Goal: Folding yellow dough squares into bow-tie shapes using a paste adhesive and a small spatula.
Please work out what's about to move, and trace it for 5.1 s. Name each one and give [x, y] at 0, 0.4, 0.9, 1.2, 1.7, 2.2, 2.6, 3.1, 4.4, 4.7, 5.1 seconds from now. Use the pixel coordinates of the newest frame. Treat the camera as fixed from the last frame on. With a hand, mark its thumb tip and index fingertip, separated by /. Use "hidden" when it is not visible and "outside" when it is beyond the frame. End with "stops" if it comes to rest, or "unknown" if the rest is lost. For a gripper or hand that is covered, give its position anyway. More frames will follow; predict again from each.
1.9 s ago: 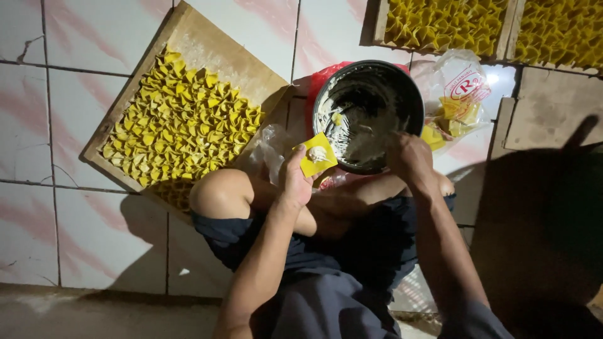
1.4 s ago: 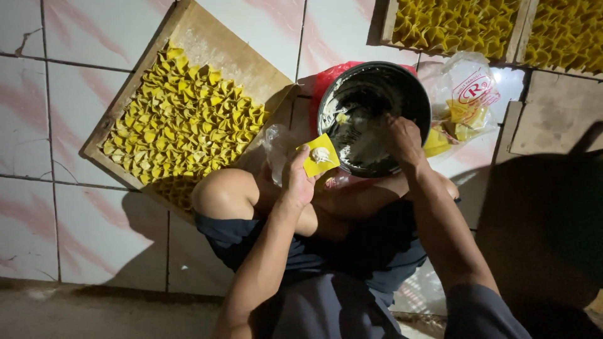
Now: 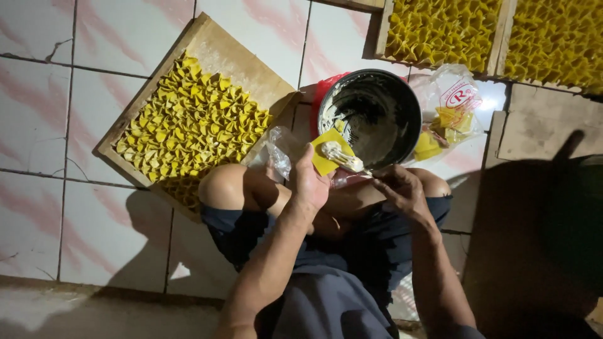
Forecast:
metal fork: [362, 170] [390, 155] [411, 164] [408, 173] [413, 179] [411, 175] [400, 167] [398, 164] [398, 152] [400, 147] [393, 144]
yellow dough wrapper: [331, 152] [341, 164] [363, 178] [370, 183] [366, 192] [365, 195] [359, 194] [361, 188] [327, 178] [292, 151] [188, 58]
left hand: [308, 141]/[321, 140] [326, 150]/[332, 153] [356, 196]/[362, 172] [365, 189]/[364, 181] [362, 192]/[362, 192] [361, 192]/[355, 194] [355, 192]/[354, 190] [355, 191]/[354, 185] [323, 180]/[329, 175] [288, 152]/[293, 150] [199, 75]/[204, 68]
right hand: [374, 182]/[375, 172] [367, 180]/[384, 186] [379, 176]/[386, 167] [374, 184]/[380, 172] [369, 195]/[379, 179] [364, 194]/[378, 174] [364, 195]/[377, 172] [366, 185]/[381, 162] [378, 172]/[389, 153] [380, 168]/[390, 149] [375, 163]/[381, 149]

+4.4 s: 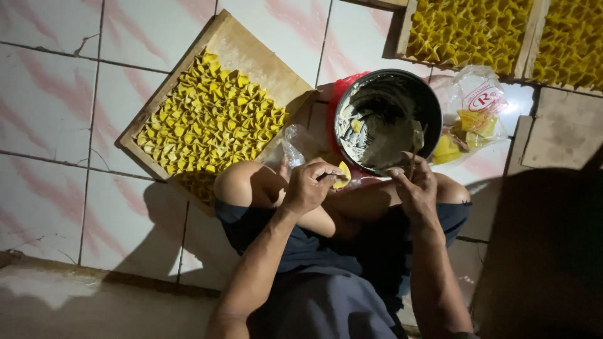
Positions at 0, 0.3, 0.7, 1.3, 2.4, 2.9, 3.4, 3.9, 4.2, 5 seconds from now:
metal fork: [415, 151] [416, 146] [409, 142] [407, 142] [411, 148] [410, 145] [409, 144] [406, 147] [410, 138] hidden
yellow dough wrapper: [340, 175] [305, 146] [204, 52] [207, 56] stops
left hand: [337, 176]/[343, 172] [302, 148]/[306, 146] [215, 69]/[220, 62] [225, 73]/[226, 61] [224, 93]/[228, 83] [333, 168]/[330, 164] [333, 184]/[330, 186] [316, 152]/[318, 152] [324, 149]/[320, 155] [331, 150]/[334, 149]
right hand: [393, 170]/[404, 152] [394, 166]/[406, 147] [389, 161]/[397, 147] [391, 161]/[395, 148] [396, 165]/[401, 155] [397, 162]/[400, 152] [395, 165]/[398, 152] [392, 165]/[394, 153] [409, 155]/[406, 149] [406, 147]/[405, 156]

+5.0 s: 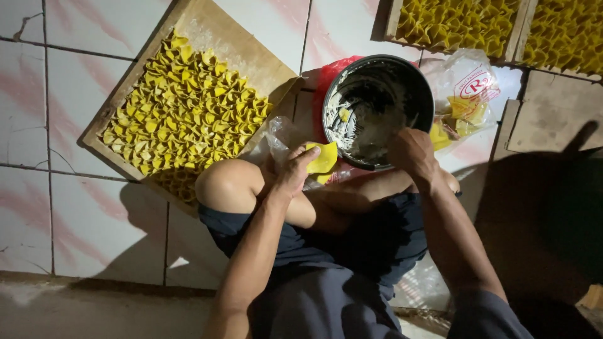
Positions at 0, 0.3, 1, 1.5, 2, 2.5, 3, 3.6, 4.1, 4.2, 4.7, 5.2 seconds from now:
metal fork: hidden hidden [383, 151] [369, 161] [399, 152] [414, 161] [423, 174] [428, 168] [417, 163] [416, 162] [408, 170] [402, 169]
yellow dough wrapper: [321, 157] [323, 157] [334, 148] [341, 144] [343, 155] [363, 175] [380, 180] [375, 187] [375, 190] [375, 191] [366, 195] [361, 200]
left hand: [320, 146]/[323, 145] [320, 147]/[322, 147] [324, 131]/[329, 136] [318, 129]/[330, 129] [332, 140]/[333, 141] [357, 173]/[364, 167] [374, 188]/[371, 179] [368, 191]/[367, 187] [369, 194]/[370, 188] [372, 195]/[372, 190] [362, 198]/[366, 197] [356, 204]/[362, 190]
right hand: [398, 142]/[396, 150] [395, 145]/[390, 152] [410, 169]/[396, 155] [377, 178]/[378, 175] [375, 176]/[382, 157] [377, 175]/[382, 167] [382, 182]/[392, 169] [379, 189]/[395, 173] [382, 189]/[400, 165] [380, 190]/[398, 167] [368, 198]/[388, 163] [371, 199]/[390, 165]

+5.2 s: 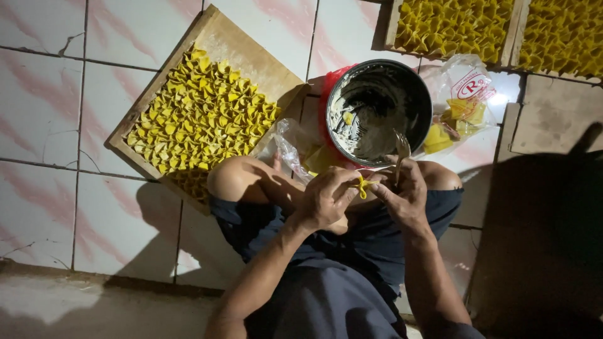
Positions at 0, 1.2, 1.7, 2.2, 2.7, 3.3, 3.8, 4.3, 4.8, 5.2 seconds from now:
metal fork: [400, 156] [391, 133] [391, 132] [383, 126] [385, 128] [385, 129] [386, 128] [385, 130] [389, 123] [385, 130]
yellow dough wrapper: [362, 186] [301, 136] [265, 113] [205, 48] [210, 53] hidden hidden hidden hidden hidden
left hand: [357, 189]/[361, 175] [296, 140]/[294, 137] [260, 113]/[257, 116] [200, 51]/[205, 45] [211, 58]/[214, 58] [213, 71]/[225, 67] [217, 68]/[223, 65] [215, 72]/[228, 55] [327, 164]/[328, 165] [330, 172]/[330, 171]
right hand: [372, 186]/[389, 153] [375, 158]/[386, 138] [375, 153]/[387, 133] [374, 147]/[382, 136] [376, 149]/[384, 139] [377, 149]/[384, 139] [377, 149]/[385, 141] [378, 150]/[384, 141] [380, 146]/[387, 133] [377, 149]/[383, 135]

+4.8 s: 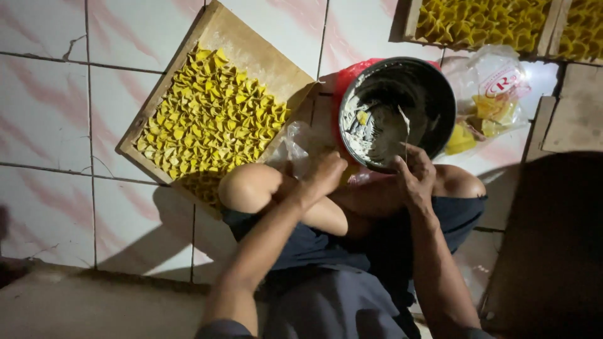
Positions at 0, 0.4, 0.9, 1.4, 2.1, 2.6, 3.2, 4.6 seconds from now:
metal fork: [406, 132] [402, 140] [400, 143] [396, 140] [415, 125] hidden hidden [392, 171]
floury yellow dough wrapper: hidden hidden [349, 179] [341, 181] [341, 178] [343, 176] [345, 170] [373, 156]
left hand: [339, 173]/[340, 174] [342, 179]/[343, 178] [343, 176]/[338, 183] [348, 182]/[344, 170] [339, 168]/[333, 178] [345, 163]/[339, 174] [341, 160]/[337, 173] [352, 144]/[360, 143]
right hand: [397, 157]/[404, 143] [393, 160]/[400, 145] [392, 164]/[396, 149] [390, 163]/[393, 149] [421, 150]/[419, 138] [421, 148]/[419, 151] [419, 150]/[423, 152] [400, 188]/[404, 172]

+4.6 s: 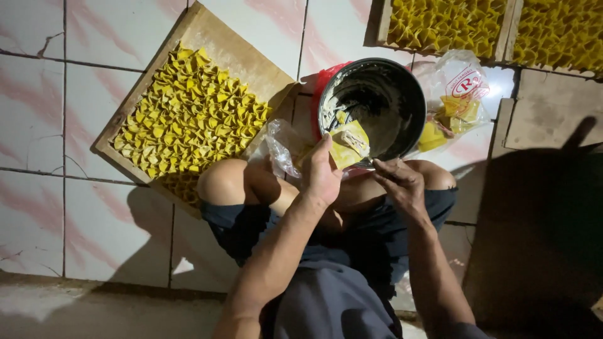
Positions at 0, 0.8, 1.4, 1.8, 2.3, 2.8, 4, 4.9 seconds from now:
metal fork: [366, 160] [387, 146] [378, 146] [371, 146] [360, 158] [402, 155] [436, 177] [423, 189]
floury yellow dough wrapper: [348, 144] [327, 136] [326, 142] [321, 140] [339, 144] [343, 156] [381, 189] [370, 205]
left hand: [328, 132]/[335, 133] [311, 126]/[317, 122] [314, 130]/[321, 131] [306, 129]/[314, 130] [316, 132]/[325, 128] [326, 142]/[330, 142] [377, 195]/[375, 189] [365, 205]/[366, 201]
right hand: [373, 176]/[377, 160] [407, 157]/[403, 152] [391, 146]/[394, 151] [397, 148]/[389, 146] [374, 179]/[371, 163] [376, 173]/[386, 150] [385, 193]/[395, 184] [370, 207]/[387, 188]

